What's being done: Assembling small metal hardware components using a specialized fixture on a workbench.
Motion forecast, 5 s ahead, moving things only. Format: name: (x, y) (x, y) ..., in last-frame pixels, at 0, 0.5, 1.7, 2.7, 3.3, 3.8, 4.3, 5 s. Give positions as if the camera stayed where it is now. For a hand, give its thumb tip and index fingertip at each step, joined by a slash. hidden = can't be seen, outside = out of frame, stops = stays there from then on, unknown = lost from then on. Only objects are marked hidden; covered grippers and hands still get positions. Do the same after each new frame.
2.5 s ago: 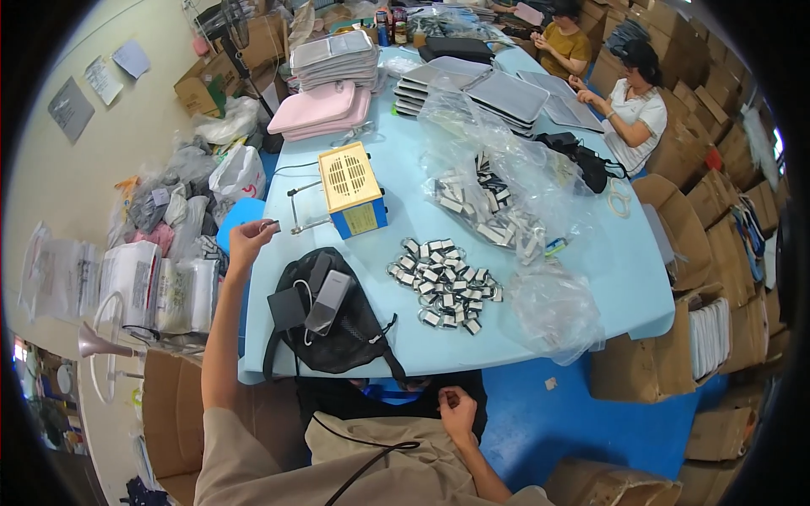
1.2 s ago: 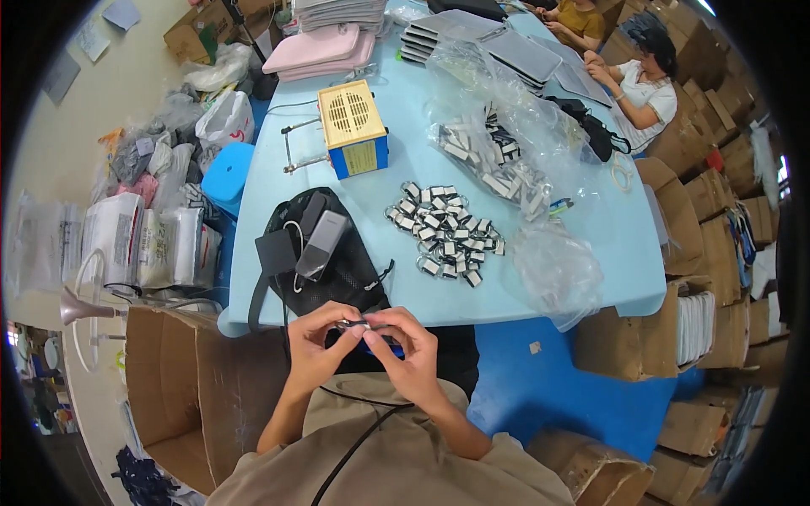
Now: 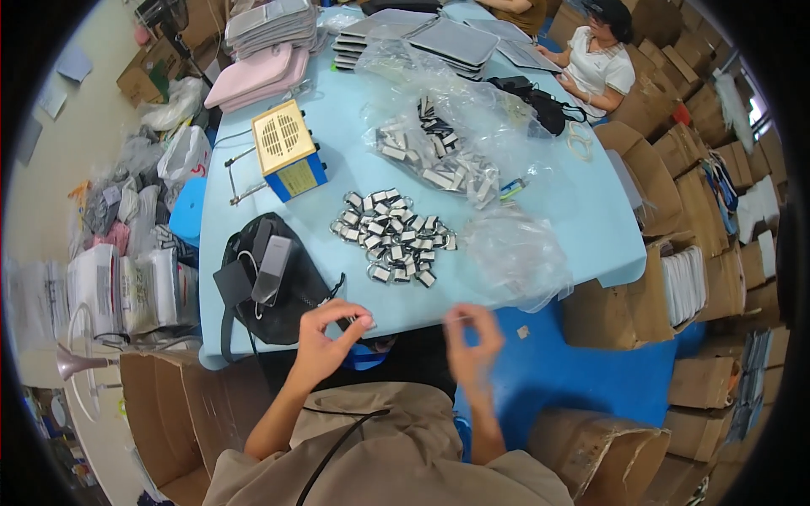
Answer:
black and white strap tab: hidden hidden (427, 315) (370, 347) (371, 344) (363, 352) (364, 358) (336, 348)
small metal ring: hidden hidden (448, 314) (373, 346) (363, 345) hidden hidden hidden
left hand: (367, 323)/(367, 318) (427, 167)/(430, 160) (413, 322)/(414, 313) (361, 342)/(359, 335) (369, 352)/(365, 340) (362, 357)/(360, 347) (363, 362)/(362, 350) (337, 352)/(335, 344)
right hand: (453, 316)/(457, 310) (483, 250)/(485, 236) (453, 325)/(456, 313) (382, 352)/(380, 339) (378, 349)/(377, 340) (369, 359)/(368, 347) (372, 368)/(370, 356) (371, 370)/(373, 361)

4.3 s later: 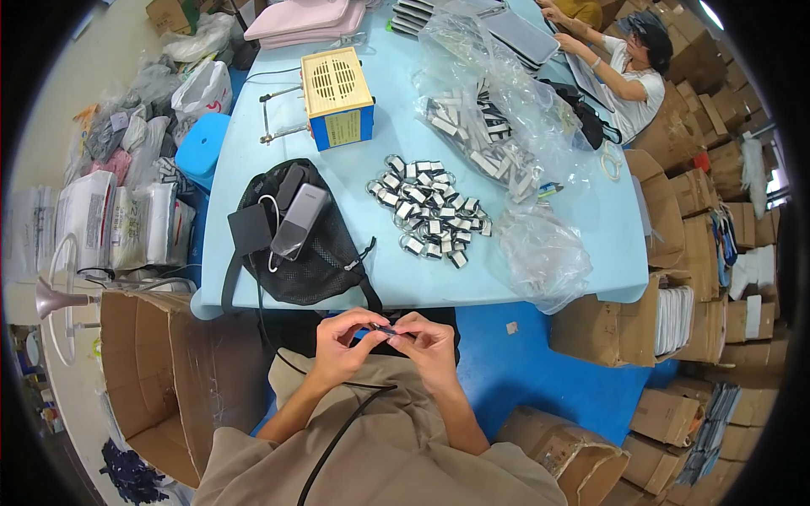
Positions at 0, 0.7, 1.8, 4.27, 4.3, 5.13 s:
black and white strap tab: (385, 330) (364, 316) (261, 129) (249, 127) (247, 127) (214, 191)
left hand: (384, 334)/(384, 322) (365, 321)/(364, 312) (258, 124)/(259, 127) (249, 127)/(249, 129) (246, 127)/(247, 129) (206, 192)/(210, 184)
right hand: (391, 341)/(393, 329) (392, 343)/(397, 335) (402, 343)/(408, 344) stops

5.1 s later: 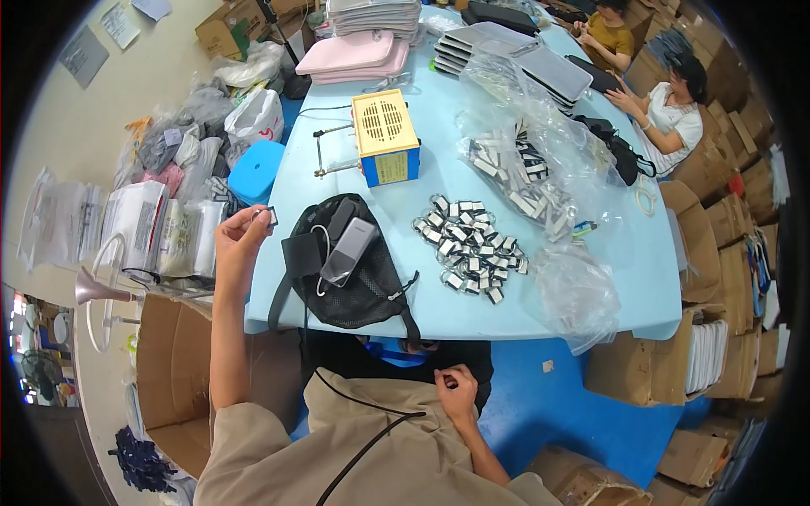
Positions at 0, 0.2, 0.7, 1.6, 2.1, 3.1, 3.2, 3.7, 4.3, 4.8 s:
black and white strap tab: (271, 216) (277, 231) (366, 333) (378, 343) (387, 322) (310, 130) (314, 127) (312, 154) (297, 159) (294, 205)
small metal ring: hidden hidden (349, 329) (363, 342) (368, 321) hidden hidden hidden hidden (284, 210)
left hand: (263, 216)/(267, 209) (270, 232)/(275, 225) (364, 335)/(364, 326) (380, 346)/(381, 336) (372, 330)/(370, 322) (309, 133)/(308, 135) (313, 130)/(312, 131) (311, 155)/(309, 156) (299, 159)/(298, 162) (289, 208)/(295, 210)
right hand: (437, 371)/(442, 373) (435, 372)/(440, 373) (365, 346)/(369, 324) (385, 349)/(389, 341) (395, 344)/(403, 325) (442, 376)/(447, 380) stops

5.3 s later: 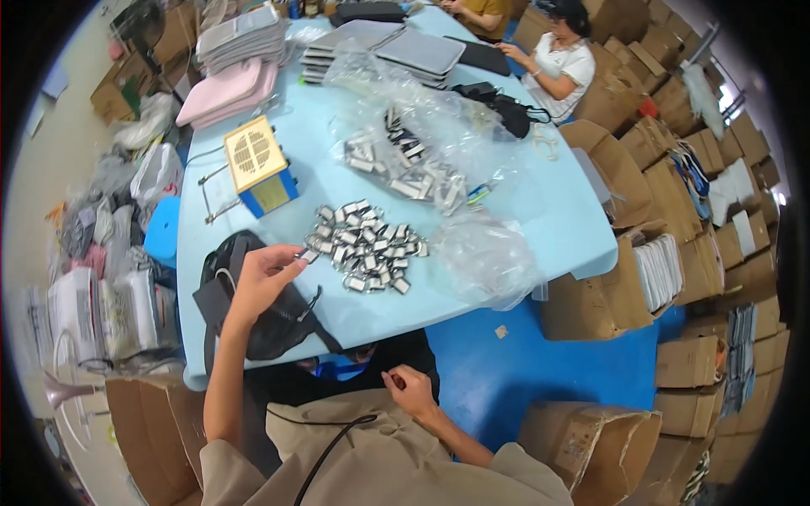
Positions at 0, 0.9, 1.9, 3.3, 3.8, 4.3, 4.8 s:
black and white strap tab: hidden hidden (366, 314) (336, 372) (339, 376) (354, 376) (335, 382)
small metal ring: hidden hidden (437, 337) (347, 368) (342, 376) (346, 379) (330, 382)
left hand: (301, 265)/(302, 255) (389, 171)/(392, 164) (355, 316)/(356, 296) (325, 377)/(331, 368) (334, 379)/(339, 370) (336, 386)/(341, 376) (345, 394)/(328, 386)
right hand: (385, 374)/(391, 377) (448, 252)/(454, 236) (449, 338)/(440, 336) (351, 377)/(351, 371) (347, 387)/(344, 374) (351, 380)/(350, 366) (348, 384)/(341, 372)

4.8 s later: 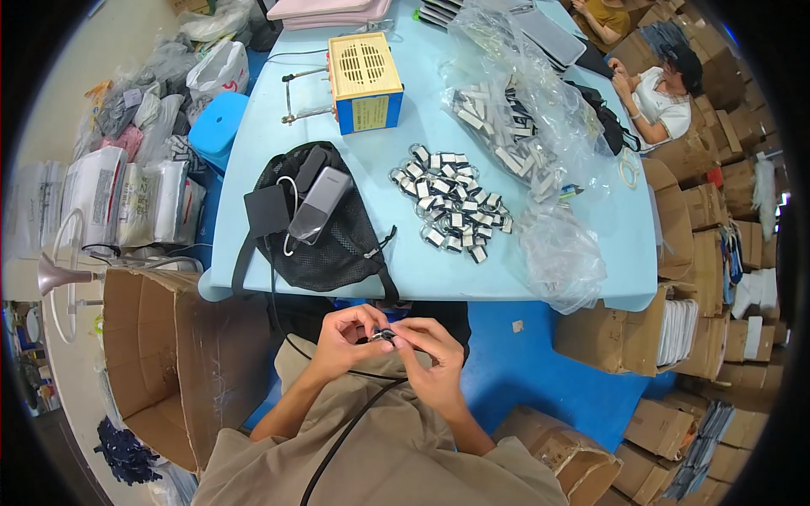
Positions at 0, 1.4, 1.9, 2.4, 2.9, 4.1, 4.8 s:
black and white strap tab: (385, 335) (376, 338) (388, 336) (384, 336) (305, 211) (282, 110) (284, 111)
small metal ring: (378, 333) (368, 338) (375, 333) (373, 333) (288, 201) hidden hidden
left hand: (390, 349)/(373, 336) (381, 350)/(359, 338) (382, 345)/(386, 327) (382, 342)/(387, 333) (301, 213)/(303, 200) (278, 106)/(279, 106) (280, 107)/(281, 107)
right hand: (399, 340)/(397, 326) (387, 341)/(386, 331) (390, 345)/(399, 333) (389, 347)/(400, 339) (407, 335)/(409, 339) unknown

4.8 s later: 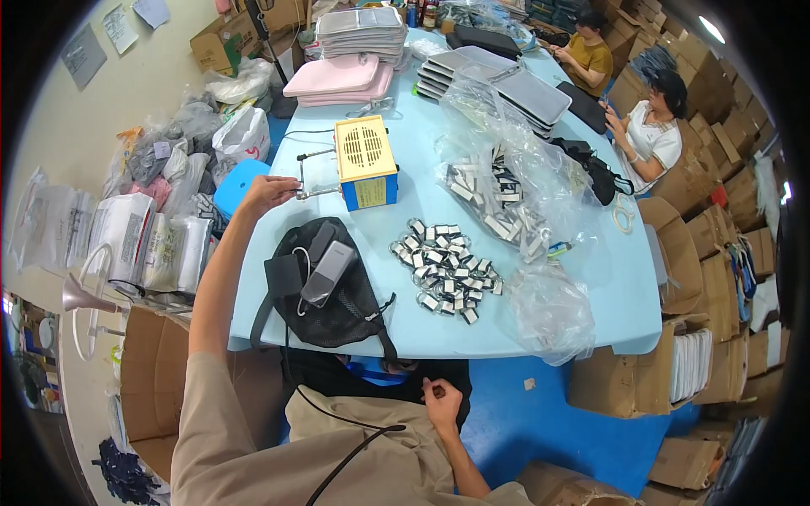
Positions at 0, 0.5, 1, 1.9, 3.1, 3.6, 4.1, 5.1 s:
black and white strap tab: (299, 186) (297, 186) (299, 182) (271, 188) (267, 203) (299, 284) (349, 347) (359, 350)
small metal ring: hidden hidden hidden hidden (255, 201) (286, 277) (337, 341) (347, 344)
left hand: (296, 183)/(296, 182) (293, 184)/(295, 183) (296, 182)/(295, 180) (267, 186)/(266, 182) (260, 203)/(261, 194) (299, 281)/(293, 250) (346, 349)/(347, 332) (355, 350)/(355, 337)
right hand: (426, 379)/(426, 388) (425, 379)/(426, 388) (425, 379)/(426, 388) (426, 379)/(426, 388) (426, 379)/(427, 388) (371, 370)/(376, 374) (350, 360)/(364, 346) (363, 360)/(375, 351)

